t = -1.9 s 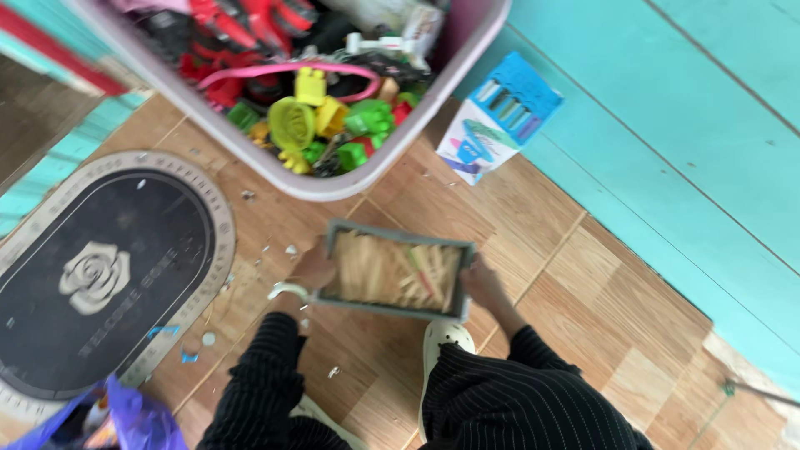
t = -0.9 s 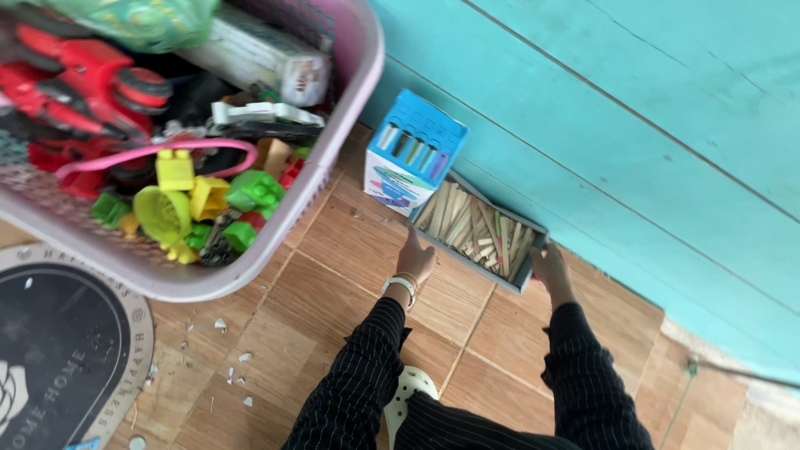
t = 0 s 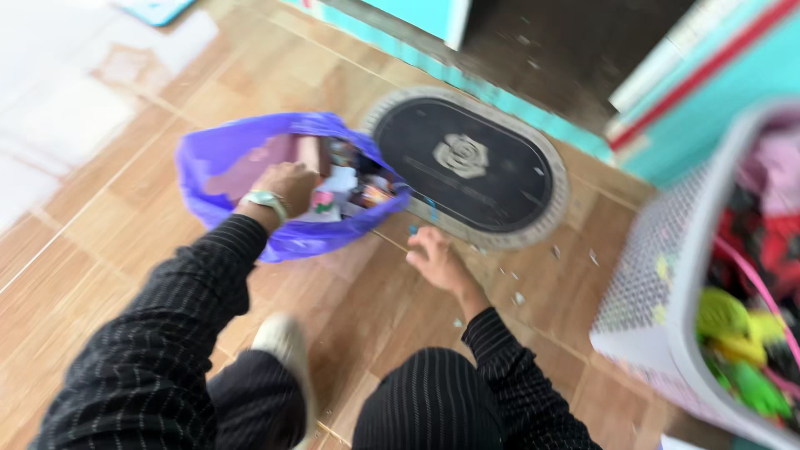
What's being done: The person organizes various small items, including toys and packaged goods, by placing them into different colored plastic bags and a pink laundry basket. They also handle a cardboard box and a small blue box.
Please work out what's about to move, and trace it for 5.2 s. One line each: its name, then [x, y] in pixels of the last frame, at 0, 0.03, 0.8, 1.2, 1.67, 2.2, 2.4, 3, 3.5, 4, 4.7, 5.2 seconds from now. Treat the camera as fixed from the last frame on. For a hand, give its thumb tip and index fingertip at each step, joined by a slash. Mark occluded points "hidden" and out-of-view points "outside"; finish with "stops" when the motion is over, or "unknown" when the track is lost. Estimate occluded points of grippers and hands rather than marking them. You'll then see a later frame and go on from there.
purple plastic bag of scraps: [294, 185] [294, 185] [247, 188] [224, 158] [208, 219] [208, 219] [208, 219] [208, 219] [208, 219] [248, 188] [243, 145] [298, 178]
small silver coin: [372, 228] [372, 228] [372, 228] [372, 228] [359, 210] [391, 217] [537, 243] [734, 293] hidden hidden hidden hidden
left hand: [303, 188]/[303, 192] [283, 195]/[283, 198] [191, 239]/[207, 234] [117, 199]/[126, 189] [198, 260]/[199, 219] [334, 252]/[337, 242] [398, 252]/[402, 238] [442, 254]/[446, 245] [267, 234]/[263, 222] [195, 285]/[181, 275] outside [7, 73]/[26, 83]
right hand: [410, 255]/[412, 240] [400, 245]/[401, 230] [289, 106]/[278, 103] [279, 100]/[266, 97] [366, 210]/[367, 199] [394, 219]/[402, 217] [548, 249]/[551, 250] [756, 297]/[763, 299] [374, 229]/[379, 199] [306, 98]/[318, 119] outside [346, 27]/[334, 8]

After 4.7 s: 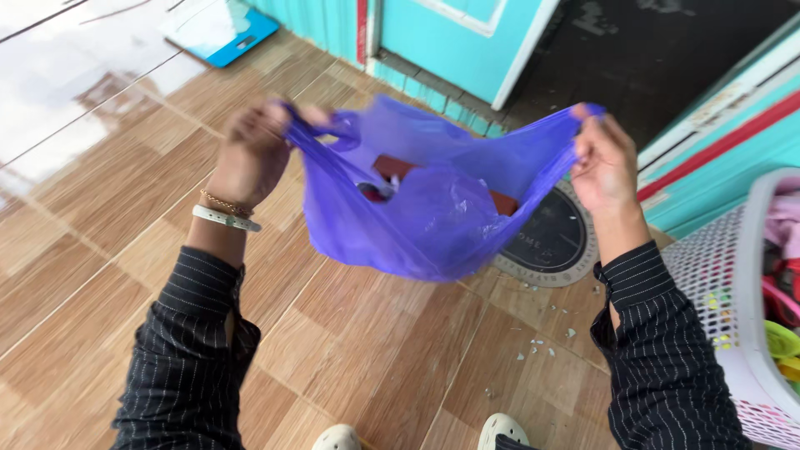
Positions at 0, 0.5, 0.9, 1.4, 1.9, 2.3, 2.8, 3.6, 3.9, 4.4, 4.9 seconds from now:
purple plastic bag of scraps: [419, 200] [434, 238] [430, 267] [437, 259] [423, 283] [416, 290] [410, 291] [414, 295] [411, 285] [364, 314] [388, 295]
left hand: [279, 108]/[300, 117] [346, 105]/[350, 114] [451, 173]/[448, 165] [410, 175]/[419, 187] [458, 246]/[446, 237] [455, 223]/[461, 234] [445, 246]/[443, 248] [423, 273]/[439, 264] [426, 269]/[433, 261] [319, 301]/[322, 290] [392, 284]/[393, 291]
right hand: [580, 125]/[574, 115] [565, 157]/[559, 141] [444, 181]/[456, 157] [490, 181]/[481, 165] [447, 214]/[442, 206] [446, 227]/[432, 212] [439, 266]/[443, 263] [439, 230]/[434, 233] [455, 222]/[463, 230] [483, 235]/[489, 233] [425, 281]/[423, 249]

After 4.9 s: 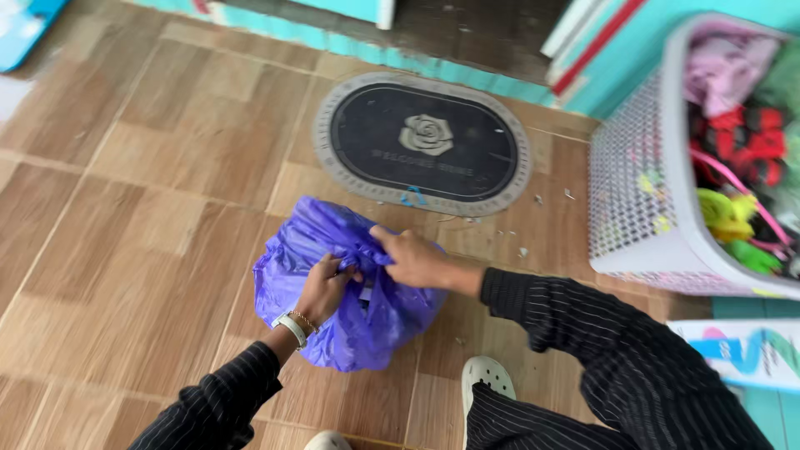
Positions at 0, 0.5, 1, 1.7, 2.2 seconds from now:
purple plastic bag of scraps: [350, 285] [552, 268] [655, 405] [690, 403] [690, 403]
left hand: [351, 271]/[354, 278] [571, 271]/[562, 281] [691, 376]/[682, 379] [641, 367]/[672, 331] [673, 393]/[679, 345]
right hand: [385, 262]/[372, 226] [596, 313]/[593, 298] [698, 430]/[701, 421] [649, 393]/[706, 390] [676, 410]/[735, 403]

